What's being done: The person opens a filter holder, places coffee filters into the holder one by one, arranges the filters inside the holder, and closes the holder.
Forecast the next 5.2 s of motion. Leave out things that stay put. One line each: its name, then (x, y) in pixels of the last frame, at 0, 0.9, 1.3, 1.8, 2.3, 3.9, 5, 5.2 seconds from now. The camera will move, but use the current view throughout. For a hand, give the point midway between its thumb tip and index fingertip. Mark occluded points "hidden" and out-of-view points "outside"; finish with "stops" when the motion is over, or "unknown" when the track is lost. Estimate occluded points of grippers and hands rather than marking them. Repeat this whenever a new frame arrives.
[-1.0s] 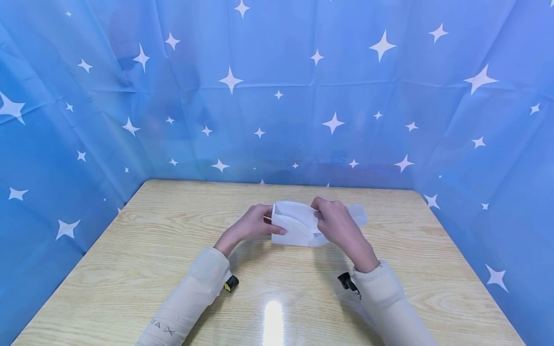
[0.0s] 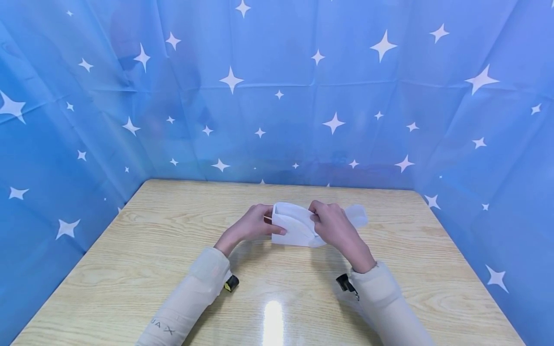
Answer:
right hand: (317, 217) (315, 221) (315, 221) (315, 221) (315, 223) (317, 225) (320, 218) (327, 211)

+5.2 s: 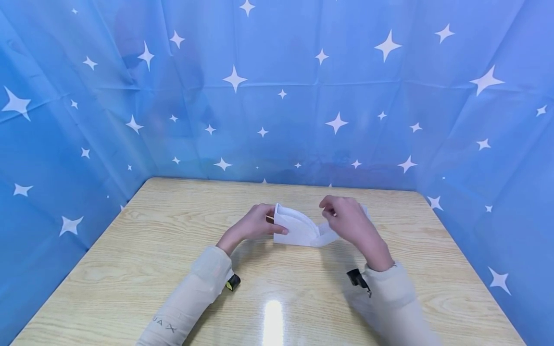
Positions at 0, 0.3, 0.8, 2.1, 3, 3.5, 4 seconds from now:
translucent hinged filter holder lid: (328, 234) (328, 234) (328, 234) (344, 224) (339, 221) (336, 219) (332, 219)
right hand: (329, 211) (347, 201) (364, 199) (367, 214) (356, 208) (348, 206) (344, 205)

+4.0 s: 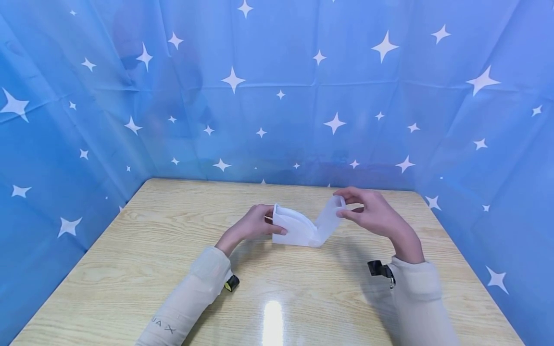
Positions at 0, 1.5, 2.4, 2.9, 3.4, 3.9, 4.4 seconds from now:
translucent hinged filter holder lid: (329, 218) (324, 218) (320, 219) (316, 219) (314, 218) (310, 218) (308, 217)
right hand: (342, 205) (336, 204) (329, 206) (324, 208) (321, 209) (317, 211) (315, 212)

